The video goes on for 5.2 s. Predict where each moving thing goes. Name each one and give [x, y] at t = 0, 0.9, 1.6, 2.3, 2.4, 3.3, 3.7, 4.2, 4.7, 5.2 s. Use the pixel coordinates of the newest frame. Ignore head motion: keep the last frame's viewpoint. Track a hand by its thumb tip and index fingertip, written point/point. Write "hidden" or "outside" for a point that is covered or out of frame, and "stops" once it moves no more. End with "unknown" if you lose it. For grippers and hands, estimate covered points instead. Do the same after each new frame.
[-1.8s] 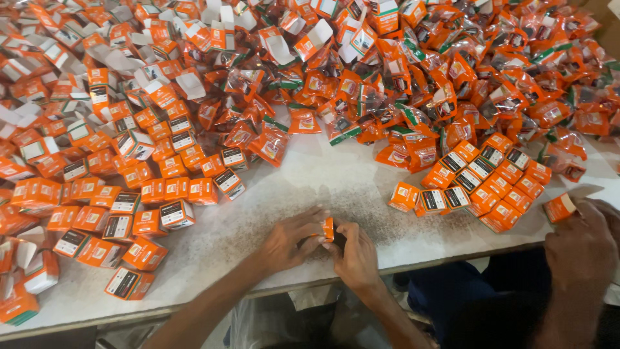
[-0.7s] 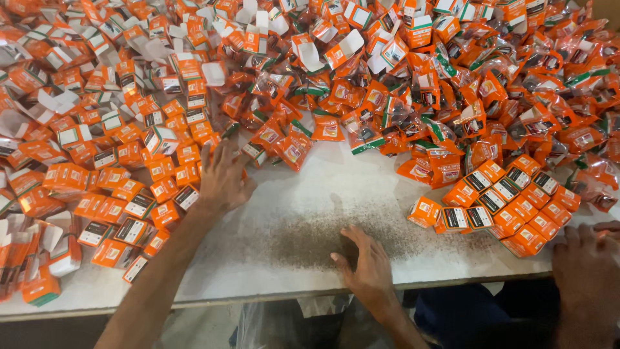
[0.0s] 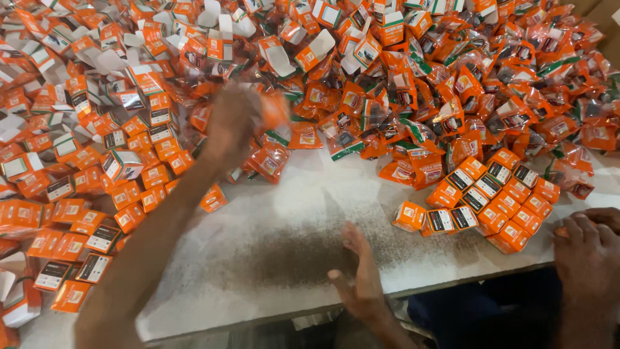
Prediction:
small orange carton: [273, 110] [330, 252] [334, 253] [325, 247] [325, 247] [326, 253] [334, 255] [317, 248] [214, 213] [214, 213]
small orange carton: [276, 56] [276, 56] [276, 56] [276, 56] [276, 56] [276, 56] [276, 56] [276, 56] [276, 56] [307, 122]
orange and clear plastic packet: [269, 159] [282, 184] [328, 249] [320, 245] [319, 245] hidden hidden hidden hidden hidden
left hand: [249, 129]/[250, 122] [281, 191]/[276, 179] [315, 261]/[322, 244] [312, 238]/[314, 230] [312, 236]/[313, 230] [312, 260]/[322, 244] [315, 259]/[321, 249] [298, 255]/[307, 239] [257, 121]/[245, 114] [286, 122]/[294, 113]
right hand: [333, 268]/[355, 229] [317, 267]/[329, 235] [318, 266]/[328, 235] [315, 262]/[339, 230] [315, 264]/[330, 235] [314, 261]/[336, 241] [316, 260]/[340, 246] [318, 261]/[344, 230] [316, 269]/[341, 236] [326, 272]/[359, 235]

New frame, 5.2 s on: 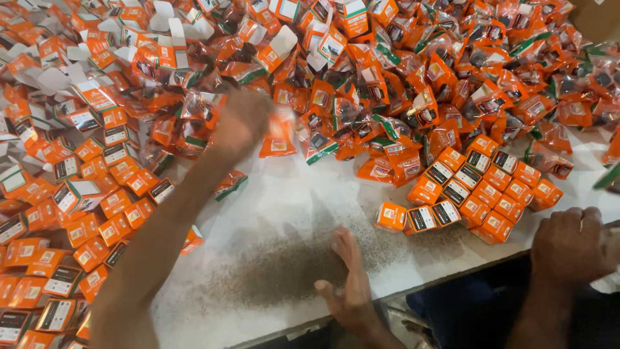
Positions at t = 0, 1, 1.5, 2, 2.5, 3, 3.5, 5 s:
small orange carton: [278, 126] [311, 258] [316, 258] [308, 258] [306, 257] [306, 256] [314, 257] [181, 233]
small orange carton: [276, 50] [276, 50] [276, 50] [276, 50] [276, 50] [276, 50] [276, 50] [272, 35]
orange and clear plastic packet: [277, 146] [260, 200] [309, 269] [303, 261] hidden hidden hidden hidden
left hand: [261, 128]/[268, 118] [267, 207]/[270, 190] [303, 268]/[309, 256] [305, 249]/[295, 227] [303, 248]/[307, 242] [308, 246]/[307, 240] [312, 267]/[317, 250] [279, 55]/[264, 28]
right hand: [317, 280]/[347, 238] [309, 275]/[321, 242] [318, 274]/[320, 242] [307, 277]/[318, 243] [309, 272]/[311, 246] [310, 270]/[316, 249] [318, 264]/[336, 246] [306, 264]/[319, 234]

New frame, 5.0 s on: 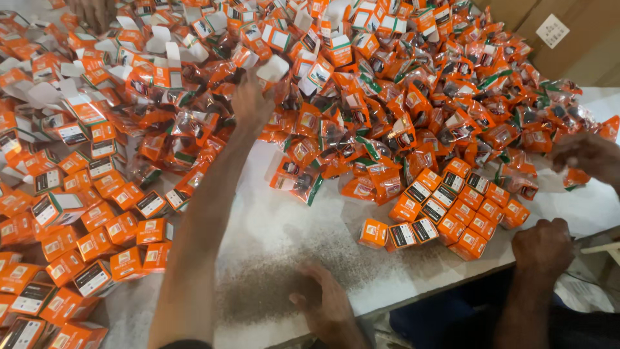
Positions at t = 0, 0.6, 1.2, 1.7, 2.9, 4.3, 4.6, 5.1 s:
small orange carton: [268, 74] [310, 272] [297, 276] [300, 272] [289, 276] hidden [174, 230] [174, 230]
small orange carton: [168, 77] [168, 77] [168, 77] [168, 77] [168, 77] [168, 77] [148, 98] [306, 264]
orange and clear plastic packet: [296, 180] [306, 187] [265, 258] [296, 272] hidden hidden hidden hidden
left hand: [275, 92]/[262, 68] [294, 207]/[309, 188] [273, 277]/[270, 261] [299, 289]/[300, 270] [296, 271]/[301, 263] [209, 212]/[208, 195] [183, 112]/[161, 103] [324, 291]/[328, 258]
right hand: [290, 295]/[305, 262] [306, 285]/[328, 251] [303, 295]/[313, 259] [298, 299]/[309, 269] [297, 295]/[304, 270] [306, 294]/[329, 256] [310, 300]/[332, 263] [312, 298]/[337, 252]

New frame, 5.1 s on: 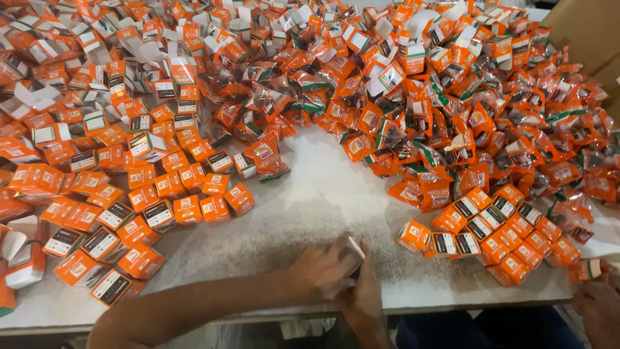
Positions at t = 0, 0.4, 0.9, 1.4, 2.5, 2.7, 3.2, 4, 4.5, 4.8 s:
small orange carton: [353, 254] [342, 259] [340, 262] [345, 262] [336, 254] [334, 254] [338, 262] [279, 215] [257, 211] [244, 209]
orange and clear plastic packet: [266, 158] [273, 150] [312, 222] [334, 257] [330, 256] hidden hidden hidden hidden hidden
left hand: [343, 273]/[352, 245] [282, 168]/[276, 149] [300, 237]/[308, 217] [314, 268]/[332, 247] [316, 253]/[325, 242] [319, 239]/[326, 242] [317, 272]/[328, 253] [278, 235]/[282, 216] [359, 107]/[358, 79] [384, 95]/[383, 67]
right hand: [330, 277]/[361, 241] [325, 266]/[348, 239] [318, 273]/[334, 251] [318, 271]/[336, 247] [320, 270]/[332, 249] [321, 269]/[331, 250] [318, 267]/[343, 254] [318, 271]/[352, 240] [311, 282]/[337, 253] [308, 284]/[337, 254]

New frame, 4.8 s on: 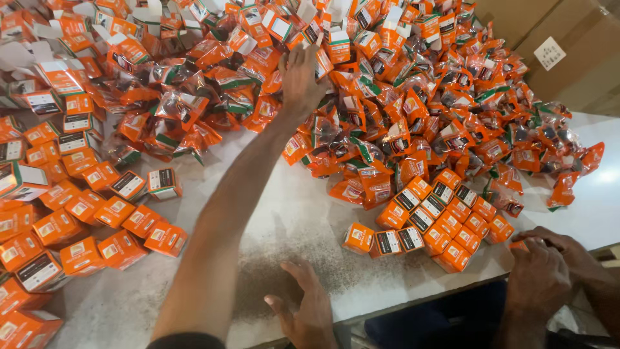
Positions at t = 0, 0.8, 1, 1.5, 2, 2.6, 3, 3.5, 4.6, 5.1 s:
small orange carton: [318, 60] [281, 264] [279, 267] [276, 270] [276, 264] [271, 265] [271, 265] [274, 273] [165, 215] [161, 220]
small orange carton: [62, 78] [62, 78] [62, 78] [62, 78] [62, 78] [62, 78] [62, 78] [62, 78] [62, 78] [88, 68]
orange and clear plastic packet: [296, 147] [271, 207] [264, 224] [246, 268] [274, 268] hidden hidden hidden hidden hidden
left hand: [324, 86]/[319, 57] [310, 144]/[309, 116] [299, 152]/[309, 133] [243, 266]/[240, 246] [273, 273]/[278, 254] [275, 254]/[274, 247] [268, 250]/[273, 249] [272, 281]/[277, 262] [194, 193]/[184, 169] [111, 84]/[79, 58]
right hand: [261, 298]/[289, 260] [282, 277]/[297, 243] [278, 277]/[294, 244] [275, 278]/[288, 246] [274, 281]/[288, 249] [274, 280]/[282, 252] [279, 278]/[281, 256] [279, 275]/[300, 258] [283, 280]/[311, 241] [288, 301]/[308, 267]

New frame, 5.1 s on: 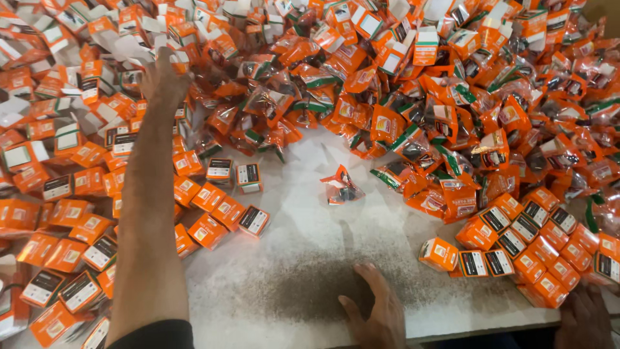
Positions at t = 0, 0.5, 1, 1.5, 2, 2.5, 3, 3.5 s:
small orange carton: [175, 61] [367, 273] [343, 264] [349, 274] [345, 260] [339, 253] stops
orange and clear plastic packet: [341, 186] [341, 186] [332, 167] [348, 271] [347, 272] [344, 266] [340, 266] hidden
left hand: [189, 73]/[164, 49] [347, 266]/[354, 231] [333, 176]/[340, 172] [319, 283]/[337, 272] [331, 264]/[337, 249] [335, 252]/[336, 242] [328, 255]/[340, 246] [337, 249]/[342, 238]
right hand: [343, 295]/[366, 266] [340, 284]/[365, 250] [328, 274]/[348, 243] [334, 277]/[343, 248] [329, 277]/[344, 254] [329, 276]/[353, 247] [333, 271]/[341, 249] [332, 272]/[346, 254]

